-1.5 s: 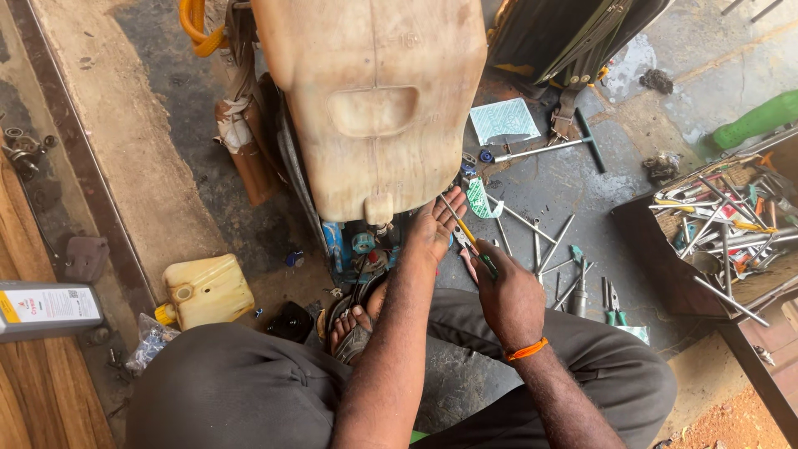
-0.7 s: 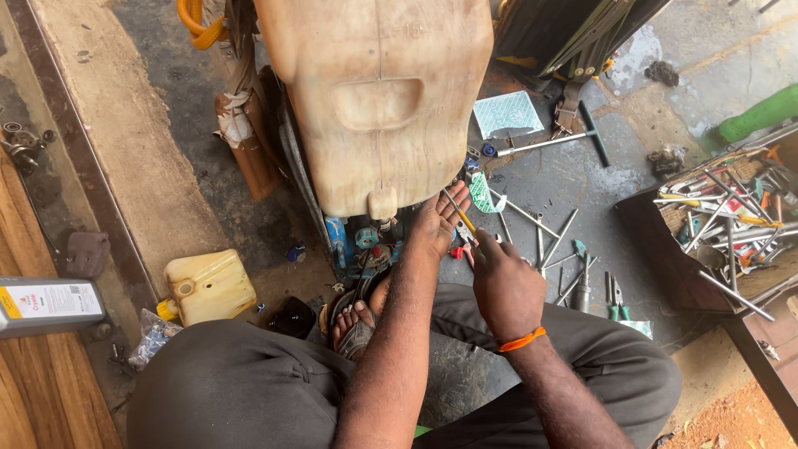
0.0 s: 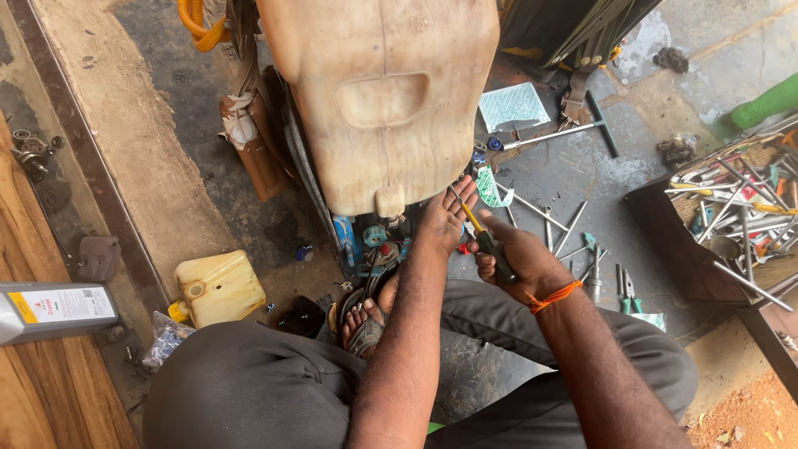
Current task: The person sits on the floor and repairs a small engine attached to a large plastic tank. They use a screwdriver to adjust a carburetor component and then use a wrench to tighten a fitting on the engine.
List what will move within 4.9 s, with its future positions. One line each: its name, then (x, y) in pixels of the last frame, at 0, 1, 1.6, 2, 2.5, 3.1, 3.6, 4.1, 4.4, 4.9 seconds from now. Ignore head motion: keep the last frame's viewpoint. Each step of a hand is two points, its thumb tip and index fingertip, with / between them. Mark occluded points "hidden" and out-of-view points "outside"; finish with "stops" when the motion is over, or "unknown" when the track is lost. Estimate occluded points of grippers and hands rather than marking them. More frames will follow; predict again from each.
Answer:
green-handled screwdriver with yellow shaft: (479, 229) (480, 235) (480, 233) (482, 232) (480, 232) (501, 227) (495, 219) (496, 223) (504, 220) (507, 222)
left hand: (442, 183)/(460, 180) (441, 185)/(460, 180) (441, 179)/(463, 174) (444, 177)/(463, 169) (443, 174)/(464, 169) (442, 175)/(464, 168) (441, 175)/(463, 171) (474, 192)/(496, 196) (494, 185)/(493, 198) (501, 193)/(504, 208)
right hand: (482, 218)/(473, 234) (488, 233)/(474, 242) (485, 225)/(478, 240) (486, 224)/(479, 240) (482, 239)/(486, 242) (503, 239)/(511, 228) (497, 242)/(507, 224) (513, 211)/(498, 227) (511, 244)/(529, 236) (507, 245)/(527, 234)

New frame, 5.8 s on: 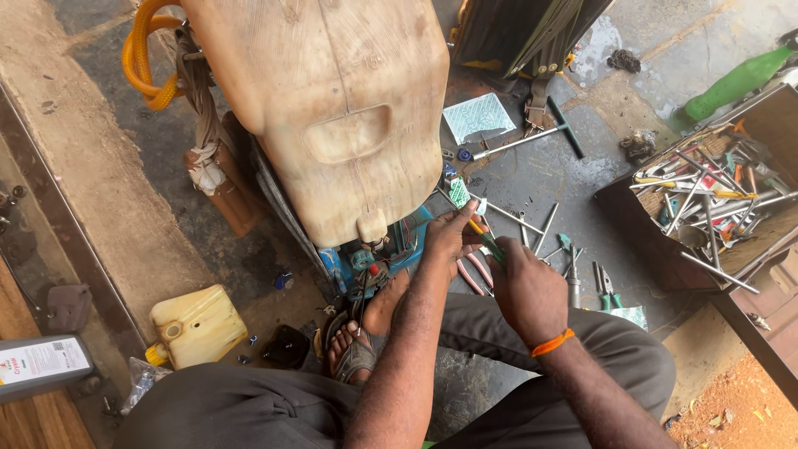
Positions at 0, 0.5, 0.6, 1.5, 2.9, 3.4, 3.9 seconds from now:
left hand: (474, 204)/(479, 218) (466, 201)/(473, 216) (446, 206)/(451, 221) (415, 210)/(384, 211) (412, 205)/(377, 208) (455, 211)/(478, 213) (452, 213)/(473, 213)
right hand: (491, 260)/(502, 248) (489, 244)/(492, 242) (486, 237)/(481, 243) (486, 238)/(485, 231) (481, 228)/(469, 242) (502, 216)/(486, 251) (490, 239)/(479, 259)

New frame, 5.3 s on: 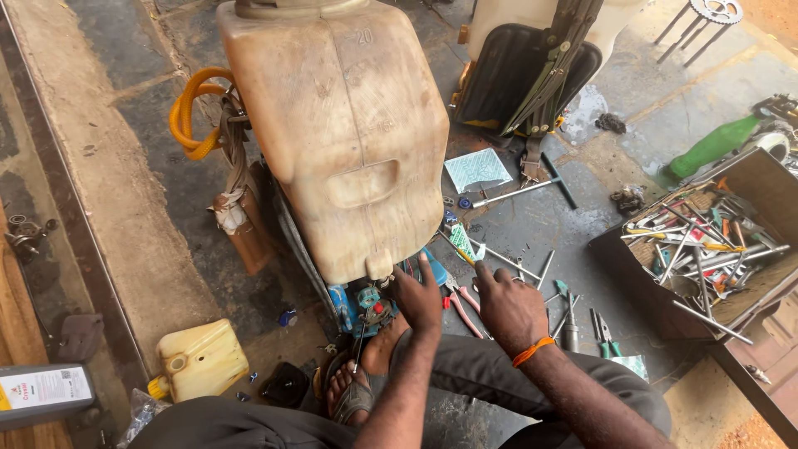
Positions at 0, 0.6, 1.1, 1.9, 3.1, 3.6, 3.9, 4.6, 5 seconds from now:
green-handled screwdriver with yellow shaft: (473, 263) (474, 270) (466, 280) (457, 282) (458, 283) (458, 283) (465, 278) stops
left hand: (424, 254)/(393, 257) (425, 251)/(404, 258) (433, 259)/(439, 259) (434, 253)/(441, 247) (450, 253)/(452, 259) (451, 253)/(459, 261) (444, 256)/(464, 258) (451, 257)/(461, 265) (449, 258)/(471, 262)
right hand: (477, 287)/(483, 264) (486, 269)/(472, 274) (466, 297)/(473, 281) (455, 298)/(463, 281) (465, 301)/(487, 277) (464, 302)/(473, 292) (482, 286)/(469, 289) (479, 290)/(472, 290) (481, 282)/(464, 300)

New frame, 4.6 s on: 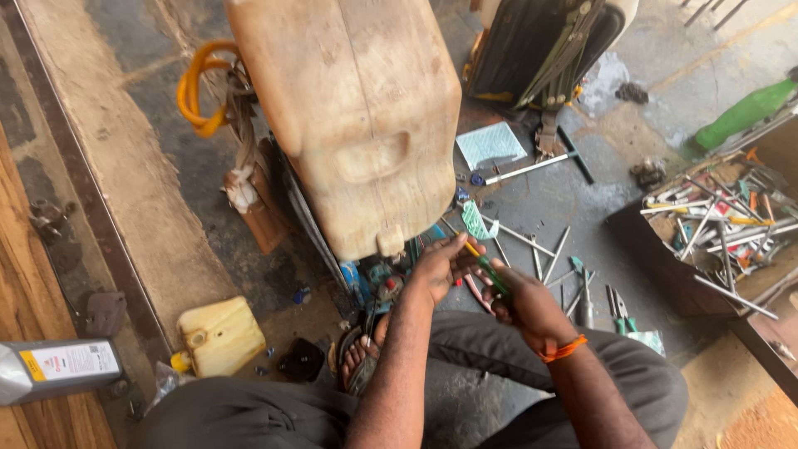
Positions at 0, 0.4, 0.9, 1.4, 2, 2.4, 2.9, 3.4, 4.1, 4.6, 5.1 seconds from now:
left hand: (464, 233)/(475, 242) (462, 234)/(485, 238) (459, 230)/(483, 241) (454, 228)/(479, 237) (433, 249)/(408, 255) (428, 233)/(418, 238) (431, 232)/(412, 231) (431, 226)/(397, 217) (422, 227)/(413, 226) stops
right hand: (493, 265)/(486, 266) (495, 258)/(478, 276) (479, 267)/(484, 271) (473, 267)/(485, 259) (475, 265)/(479, 257) (478, 274)/(483, 252) (479, 258)/(470, 260) (473, 246)/(466, 255) (484, 257)/(468, 265) (466, 262)/(469, 250) (476, 251)/(471, 259)

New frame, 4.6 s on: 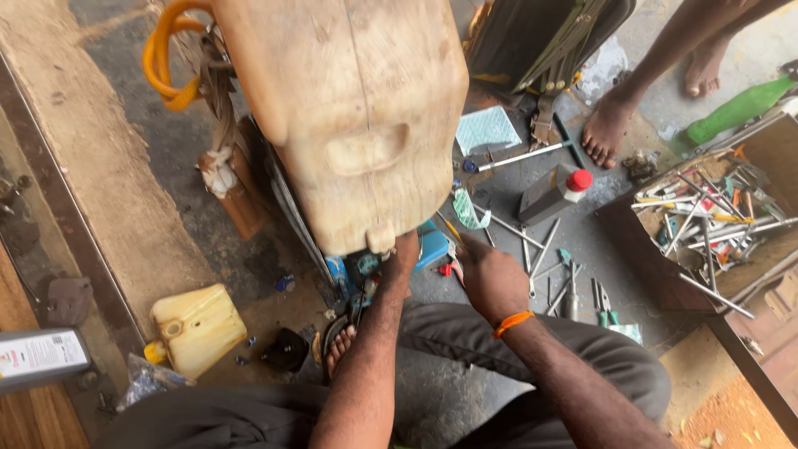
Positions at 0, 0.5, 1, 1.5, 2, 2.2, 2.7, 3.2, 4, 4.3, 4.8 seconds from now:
green-handled screwdriver with yellow shaft: (460, 241) (457, 244) (482, 242) (475, 240) (473, 236) (474, 233) (470, 235) (472, 239) (474, 243) (461, 255) (457, 254)
left hand: (412, 213)/(406, 210) (413, 219)/(400, 211) (420, 209)/(395, 199) (417, 212)/(396, 208) (415, 216)/(404, 213) (416, 218)/(407, 211) (414, 216)/(402, 206) (415, 215)/(404, 209) (420, 206)/(401, 183) (416, 210)/(390, 202) (415, 205)/(393, 196)
right hand: (459, 253)/(462, 241) (469, 241)/(463, 249) (482, 255)/(487, 240) (475, 256)/(479, 238) (472, 251)/(478, 234) (472, 243)/(478, 235) (483, 234)/(472, 237) (472, 254)/(480, 248) (484, 243)/(467, 247) (462, 268)/(466, 253) (453, 262)/(458, 246)

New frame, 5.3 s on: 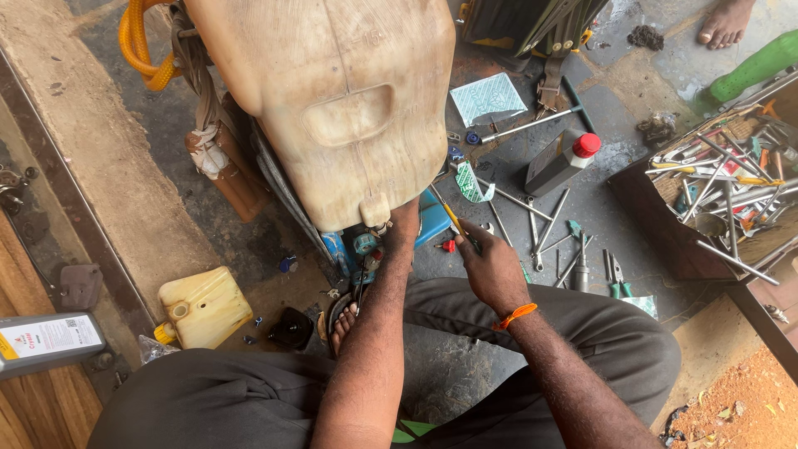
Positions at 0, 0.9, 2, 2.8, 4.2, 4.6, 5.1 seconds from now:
green-handled screwdriver with yellow shaft: (461, 231) (461, 233) (455, 225) (454, 221) (505, 233) (501, 249) (501, 249)
large beige plastic sprayer tank with engine: (350, 111) (350, 111) (350, 111) (350, 111) (350, 111) (350, 111) (339, 92)
right hand: (457, 240)/(463, 225) (455, 244)/(464, 223) (457, 249)/(463, 222) (454, 237)/(459, 214) (504, 240)/(506, 233) (475, 272)/(494, 265) (497, 348)/(513, 339)

